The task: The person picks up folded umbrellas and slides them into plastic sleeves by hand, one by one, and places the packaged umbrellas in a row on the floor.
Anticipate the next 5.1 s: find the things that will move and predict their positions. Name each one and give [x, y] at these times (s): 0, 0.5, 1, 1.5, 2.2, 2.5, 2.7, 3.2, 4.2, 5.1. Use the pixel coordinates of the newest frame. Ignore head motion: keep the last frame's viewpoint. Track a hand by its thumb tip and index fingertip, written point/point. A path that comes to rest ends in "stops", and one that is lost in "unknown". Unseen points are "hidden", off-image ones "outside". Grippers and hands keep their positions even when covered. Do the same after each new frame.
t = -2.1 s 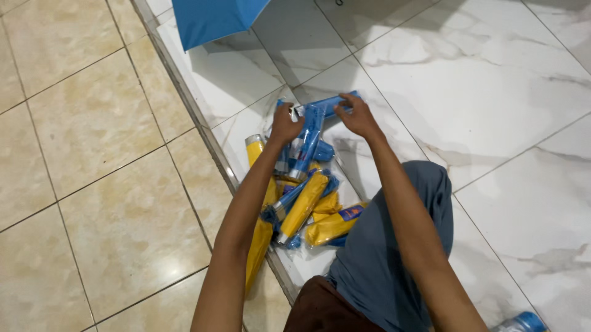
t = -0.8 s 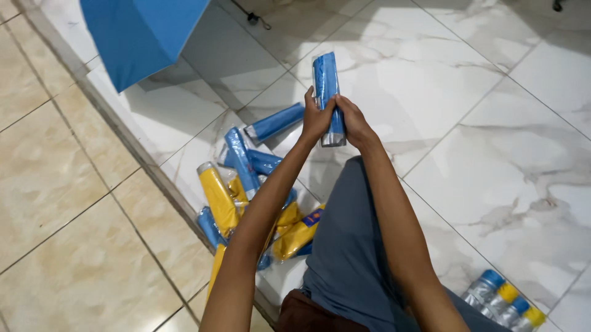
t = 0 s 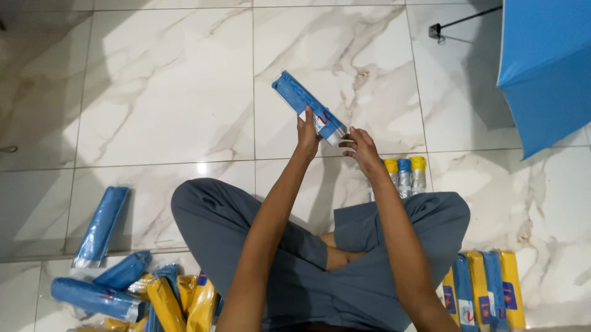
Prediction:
blue fabric umbrella cover: [308, 108] [303, 122] [321, 132] [328, 130] [342, 135] [339, 133] [336, 134] [342, 155] [349, 153] [336, 150]
clear printed plastic sleeve: [308, 108] [305, 123] [290, 123] [280, 116] [249, 122] stops
left hand: [309, 98]/[303, 104] [304, 119]/[307, 122] [281, 116]/[280, 116] [311, 124]/[323, 136] [291, 121]/[312, 121] [304, 116]/[307, 115] [324, 119]/[324, 122] [336, 138]/[339, 136] [345, 130]/[347, 132] [324, 126]/[328, 131]
right hand: [351, 127]/[349, 131] [335, 147]/[334, 149] [344, 147]/[345, 149] [351, 141]/[346, 143] [372, 151]/[372, 154] [366, 152]/[366, 154] [358, 147]/[377, 134] [347, 130]/[346, 129] [363, 122]/[356, 127] [353, 125]/[348, 129]

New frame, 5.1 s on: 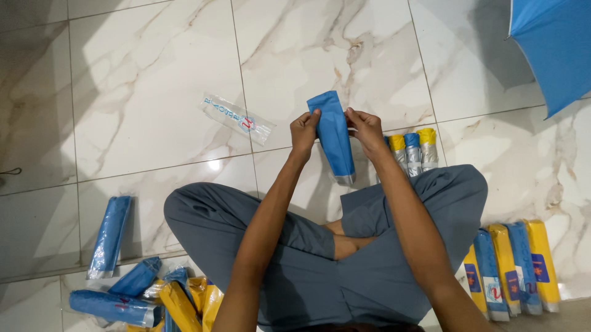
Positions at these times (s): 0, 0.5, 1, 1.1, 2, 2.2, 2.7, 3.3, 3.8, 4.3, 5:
blue fabric umbrella cover: [332, 136] [327, 127] [321, 120] [321, 123] [310, 113] [311, 116] [309, 103] [320, 105] [323, 113] [318, 117] [310, 121]
left hand: [317, 112]/[322, 117] [324, 108]/[322, 112] [325, 109]/[322, 116] [331, 116]/[327, 124] [318, 116]/[319, 117] [315, 117]/[318, 119] [316, 117]/[314, 112] [326, 114]/[334, 118] [326, 118]/[331, 120] [326, 110]/[333, 113] [308, 110]/[314, 116]
right hand: [347, 108]/[342, 113] [329, 124]/[330, 127] [334, 122]/[333, 124] [335, 122]/[333, 125] [340, 120]/[349, 113] [322, 150]/[322, 139] [334, 129]/[332, 124] [333, 121]/[342, 123] [332, 127]/[335, 125] [322, 128]/[328, 136] [369, 147]/[384, 143]

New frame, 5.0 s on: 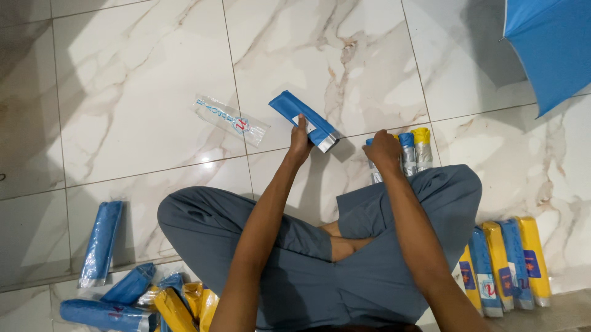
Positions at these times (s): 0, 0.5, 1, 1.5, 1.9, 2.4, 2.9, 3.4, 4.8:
blue fabric umbrella cover: [305, 121] [304, 122] [294, 121] [278, 115] [274, 113] [265, 101] [269, 99] [268, 97] [281, 89]
folded silver umbrella with blue tip: [376, 164] [358, 153] [346, 147] [323, 143] [323, 141] [323, 144] [327, 151] stops
left hand: [302, 109]/[309, 115] [309, 109]/[313, 118] [289, 110]/[302, 117] [274, 111]/[296, 111] [273, 116]/[296, 112] [262, 117]/[294, 108] [265, 113]/[299, 104] [265, 115]/[299, 105] [306, 105]/[312, 110]
right hand: [364, 146]/[379, 142] [345, 140]/[359, 124] [337, 151]/[347, 132] [326, 155]/[319, 132] [323, 151]/[317, 127] [317, 156]/[322, 133] [318, 147]/[315, 136] [325, 141]/[319, 135] [323, 139]/[317, 141]

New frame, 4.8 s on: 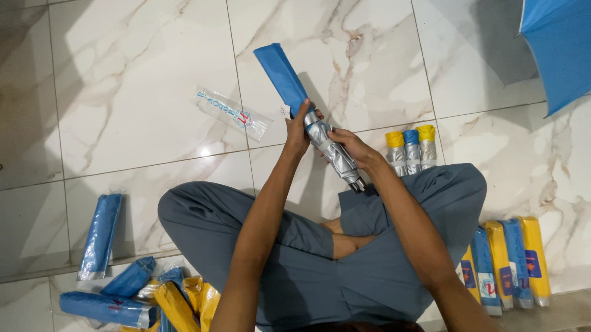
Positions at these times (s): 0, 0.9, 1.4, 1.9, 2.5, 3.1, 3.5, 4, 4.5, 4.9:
blue fabric umbrella cover: [284, 81] [272, 84] [262, 87] [267, 90] [260, 93] [255, 96] [258, 96] [254, 95] [255, 95] [259, 95]
folded silver umbrella with blue tip: [331, 149] [325, 141] [318, 133] [316, 132] [311, 126] [304, 123] [301, 122] [297, 121] stops
left hand: [309, 98]/[315, 103] [300, 95]/[304, 103] [288, 92]/[297, 100] [286, 96]/[297, 101] [279, 94]/[286, 97] [274, 95]/[281, 100] [278, 96]/[284, 99] [277, 95]/[282, 100] [281, 96]/[290, 103] [284, 96]/[294, 103]
right hand: [326, 132]/[320, 135] [324, 136]/[324, 142] [328, 152]/[331, 139] [330, 133]/[322, 144] [333, 144]/[331, 139] [335, 149]/[339, 124] [335, 132]/[331, 130] [331, 147]/[336, 124] [325, 144]/[330, 127] [328, 138]/[328, 129]

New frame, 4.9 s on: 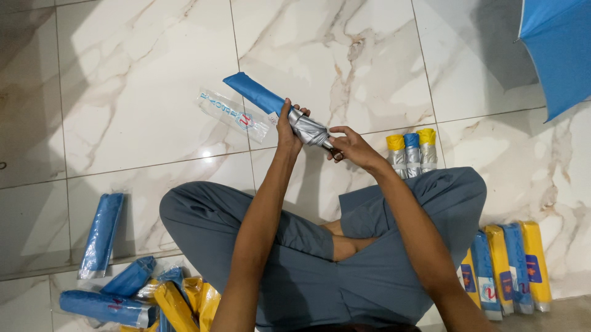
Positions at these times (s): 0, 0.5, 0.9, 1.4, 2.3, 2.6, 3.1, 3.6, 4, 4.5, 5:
blue fabric umbrella cover: [262, 98] [259, 99] [264, 97] [264, 96] [274, 92] [284, 93] [288, 92] [304, 92] [293, 100] [297, 97] [295, 105]
folded silver umbrella with blue tip: [296, 122] [293, 120] [293, 120] [292, 118] [294, 113] [295, 111] [297, 107] [307, 100] [296, 105] [299, 104] [299, 110]
left hand: [287, 98]/[297, 105] [285, 99]/[294, 106] [291, 100]/[301, 106] [291, 101]/[299, 105] [300, 106]/[300, 102] [302, 106]/[309, 110] [309, 108]/[315, 110] [315, 110]/[324, 99] [302, 99]/[308, 100] [317, 105]/[317, 112] [316, 103]/[317, 112]
right hand: [329, 140]/[330, 131] [320, 153]/[330, 126] [326, 137]/[329, 129] [319, 149]/[329, 125] [317, 143]/[326, 127] [318, 134]/[321, 129] [317, 137]/[325, 131] [319, 134]/[328, 132] [317, 146]/[325, 142] [323, 136]/[326, 140] [331, 126]/[330, 126]

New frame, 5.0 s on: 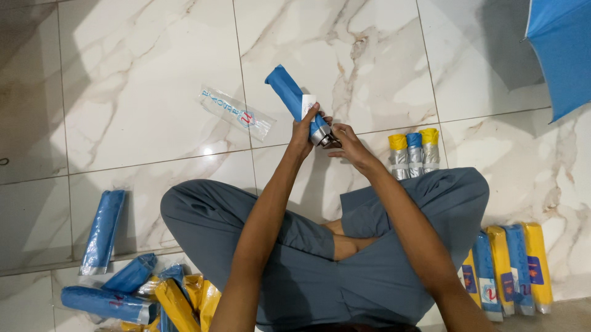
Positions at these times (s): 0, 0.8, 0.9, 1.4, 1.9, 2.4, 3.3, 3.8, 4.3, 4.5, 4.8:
blue fabric umbrella cover: [298, 103] [300, 108] [303, 109] [312, 121] stops
clear printed plastic sleeve: [236, 112] [236, 112] [236, 112] [236, 112] [236, 112] [225, 110] [306, 100] [341, 128] [336, 141] stops
folded silver umbrella with blue tip: [302, 108] [303, 111] [305, 112] [313, 125] stops
left hand: [319, 102]/[320, 111] [294, 101]/[323, 109] [301, 102]/[318, 109] [326, 122]/[309, 127] [304, 118]/[296, 123] [250, 127]/[241, 139] [303, 109]/[305, 104] [329, 111]/[325, 107] [332, 110]/[328, 106] [324, 106]/[323, 108] [321, 105]/[321, 105]
right hand: [334, 125]/[334, 125] [321, 148]/[318, 127] [322, 148]/[321, 125] [328, 167]/[331, 150] [318, 143]/[327, 134] [253, 127]/[261, 107] [308, 141]/[314, 130] [335, 120]/[335, 114] [344, 107]/[343, 106] stops

